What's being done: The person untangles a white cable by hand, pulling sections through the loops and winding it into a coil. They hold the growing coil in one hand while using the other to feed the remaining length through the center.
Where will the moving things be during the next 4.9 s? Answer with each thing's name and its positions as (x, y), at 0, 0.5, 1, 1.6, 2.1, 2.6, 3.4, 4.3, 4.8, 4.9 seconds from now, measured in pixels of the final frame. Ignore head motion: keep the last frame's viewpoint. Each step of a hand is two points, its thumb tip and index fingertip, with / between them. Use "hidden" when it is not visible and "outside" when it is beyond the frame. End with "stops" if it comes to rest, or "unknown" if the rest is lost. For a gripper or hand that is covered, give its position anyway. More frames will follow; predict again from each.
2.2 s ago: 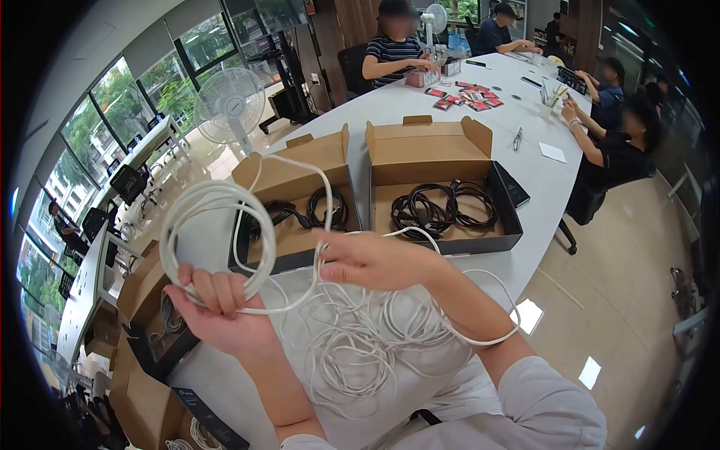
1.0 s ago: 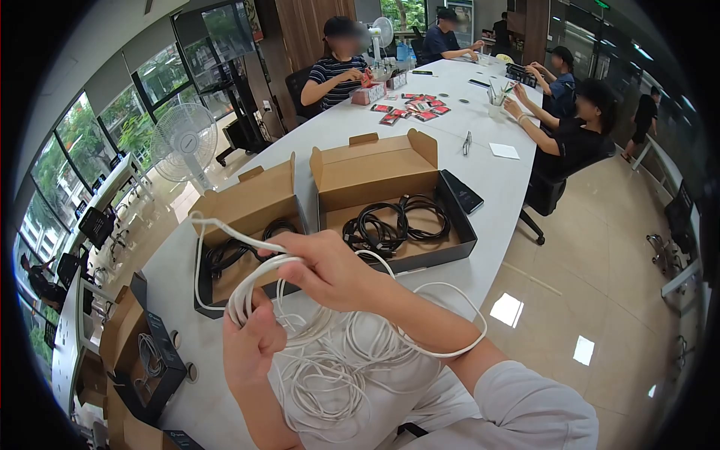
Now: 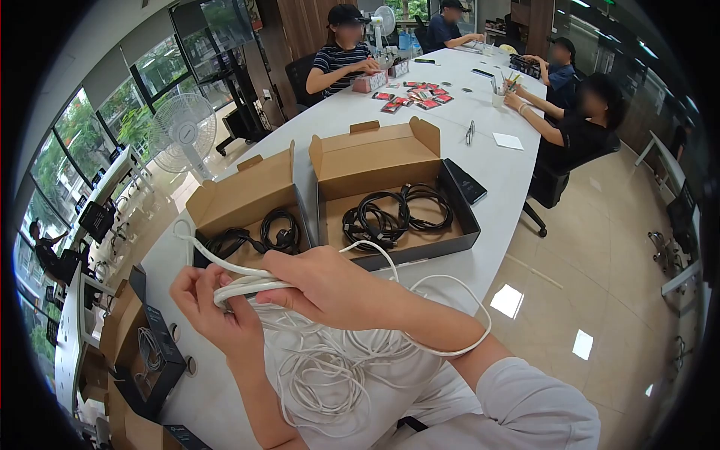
long white cable: (248, 289) (248, 296) (254, 279) (267, 279) (259, 278) (133, 305) (152, 300) (268, 278) (258, 271) (262, 282)
left hand: (221, 283)/(215, 269) (229, 282)/(202, 275) (199, 318)/(238, 310) (258, 344)/(254, 324) (245, 314)/(241, 298) (118, 343)/(117, 333) (133, 342)/(130, 322) (224, 278)/(235, 272) (261, 273)/(263, 264) (259, 274)/(260, 260)
right hand: (265, 299)/(284, 281) (266, 318)/(271, 291) (266, 279)/(271, 264) (275, 269)/(278, 255) (270, 275)/(265, 240) (270, 323)/(276, 323) (247, 295)/(233, 296) (295, 205)/(273, 201) (266, 292)/(253, 266) (267, 313)/(251, 280)

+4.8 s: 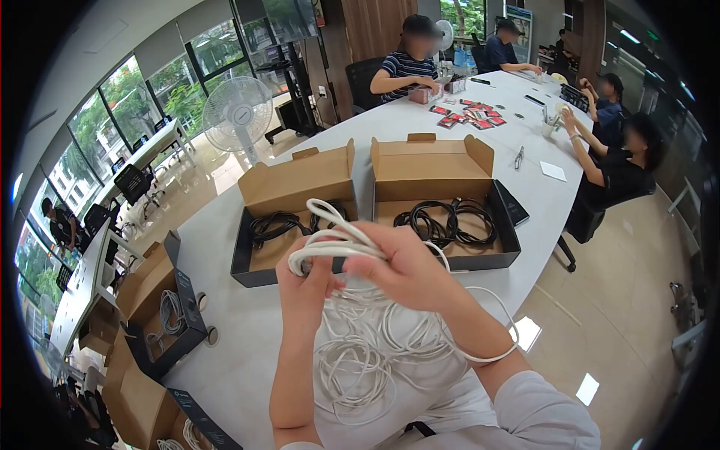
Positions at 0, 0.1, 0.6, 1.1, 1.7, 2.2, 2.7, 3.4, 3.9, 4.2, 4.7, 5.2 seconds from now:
long white cable: (332, 247) (335, 259) (340, 274) (344, 280) (322, 270) (333, 267) (340, 257) (338, 240) (203, 247) (181, 268) (265, 267) (297, 231)
left hand: (329, 252)/(333, 244) (329, 252)/(331, 240) (325, 262)/(319, 251) (337, 280)/(294, 264) (310, 248)/(267, 211) (332, 297)/(320, 243) (327, 306)/(340, 277) (321, 262)/(334, 259) (179, 272)/(185, 259) (165, 295)/(169, 280) (262, 303)/(250, 295) (319, 250)/(308, 249)
right hand: (344, 266)/(332, 241) (340, 286)/(330, 254) (355, 296)/(335, 272) (361, 297)/(345, 267) (339, 286)/(332, 259) (342, 280)/(337, 261) (353, 263)/(347, 245) (353, 244)/(354, 214) (352, 316)/(343, 277) (346, 316)/(340, 298) (390, 191)/(351, 210) (377, 244)/(354, 233)

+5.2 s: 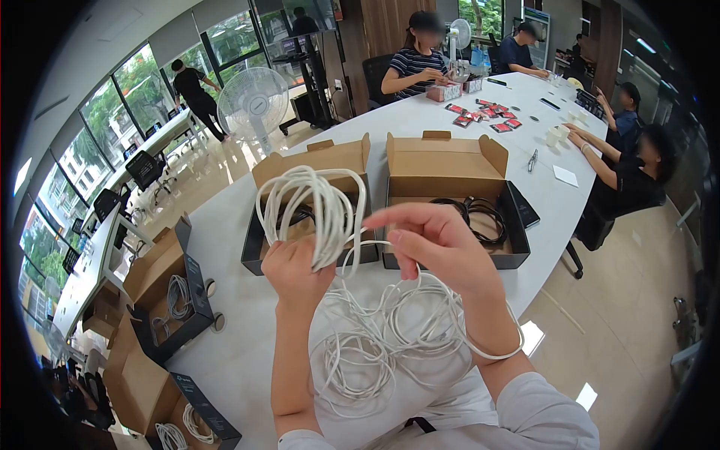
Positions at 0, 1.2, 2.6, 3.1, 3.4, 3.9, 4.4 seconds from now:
long white cable: (313, 219) (213, 255) (239, 237) (221, 242) (199, 250) (215, 237) (177, 260)
left hand: (333, 240)/(322, 239) (189, 273)/(206, 300) (234, 259)/(244, 271) (234, 266)/(247, 285) (205, 273)/(224, 304) (184, 260)/(201, 297) (162, 286)/(185, 310)
right hand: (393, 236)/(370, 224) (420, 278)/(418, 273) (541, 341)/(528, 337) (466, 333)/(486, 293) (385, 331)/(398, 292) (376, 296)/(380, 274) (353, 292)/(353, 267)

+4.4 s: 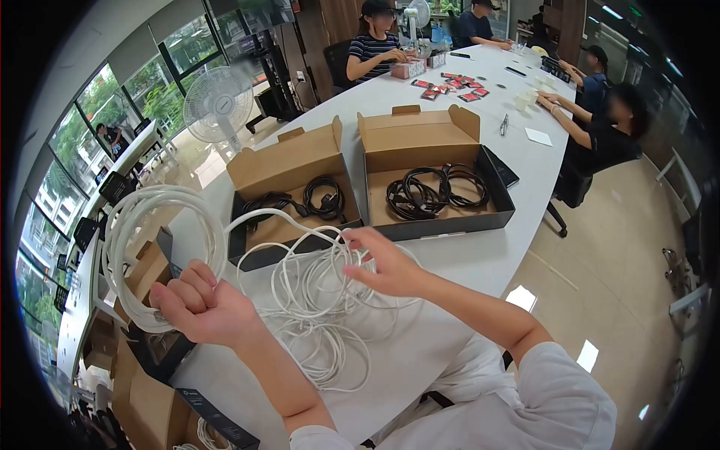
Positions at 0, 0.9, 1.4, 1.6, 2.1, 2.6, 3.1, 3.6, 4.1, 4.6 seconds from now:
long white cable: (164, 256) (149, 279) (154, 264) (204, 225) (240, 196) (280, 196) (300, 207) (325, 223) (328, 231) (333, 257)
left hand: (152, 285)/(179, 307) (154, 307)/(179, 325) (165, 292)/(184, 315) (210, 243)/(204, 247) (284, 219)/(263, 227) (212, 226)/(258, 228) (258, 265)/(272, 245) (258, 334)/(289, 318) (304, 282)/(296, 293) (317, 300)/(309, 292)
right hand: (348, 266)/(344, 240) (336, 266)/(353, 265) (339, 230)/(338, 224) (369, 166)/(351, 159) (321, 224)/(297, 180) (293, 285)/(251, 246) (326, 198)/(353, 122) (343, 227)/(340, 245) (343, 216)/(341, 182) (351, 275)/(350, 273)

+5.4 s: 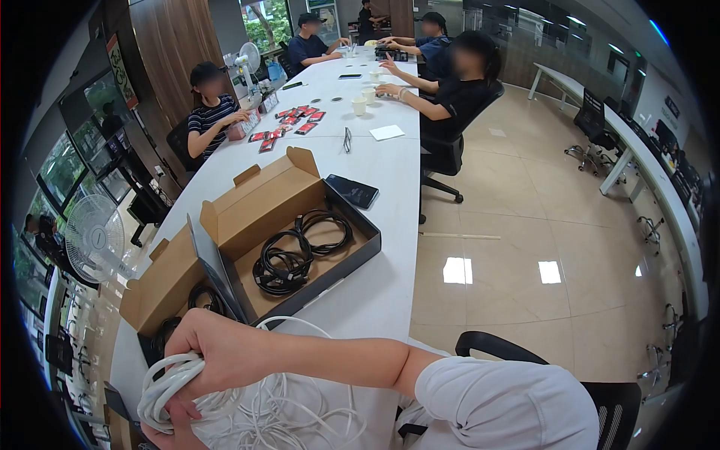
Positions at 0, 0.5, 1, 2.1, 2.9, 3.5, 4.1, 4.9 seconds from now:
long white cable: (174, 388) (180, 392) (170, 399) (166, 401) (101, 411) (97, 434) (107, 421) (163, 353)
left hand: (166, 404)/(150, 389) outside/(188, 428) (149, 431)/(176, 433) (160, 431)/(173, 426) (105, 429)/(133, 449) unknown
right hand: (182, 403)/(185, 388) (185, 413)/(181, 391) (168, 397)/(187, 394) (162, 392)/(181, 394) (186, 400)/(192, 407) (221, 395)/(221, 388) (178, 313)/(159, 336) (164, 332)/(155, 297)

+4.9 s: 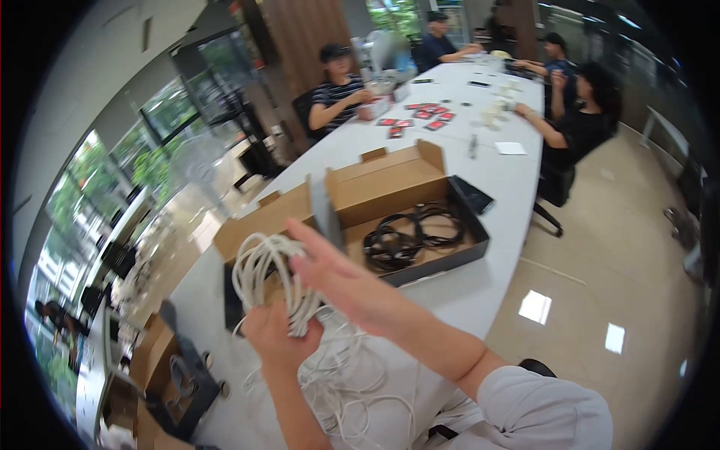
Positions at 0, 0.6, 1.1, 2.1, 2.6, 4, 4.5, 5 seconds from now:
long white cable: (276, 279) (305, 275) (310, 275) (299, 322) (293, 321) (191, 316) (272, 300) (279, 297)
left hand: (309, 316)/(291, 311) (350, 333)/(318, 300) (334, 314)/(326, 287) (282, 385)/(292, 360) (309, 337)/(302, 318) (157, 354)/(184, 367) (227, 327)/(247, 350) (245, 322)/(255, 343)
right hand: (299, 258)/(290, 229) (322, 237)/(317, 211) (318, 241)/(313, 208) (310, 308)/(290, 281) (314, 301)/(311, 291) (282, 312)/(294, 312) (313, 221)/(310, 247) (318, 243)/(295, 240)

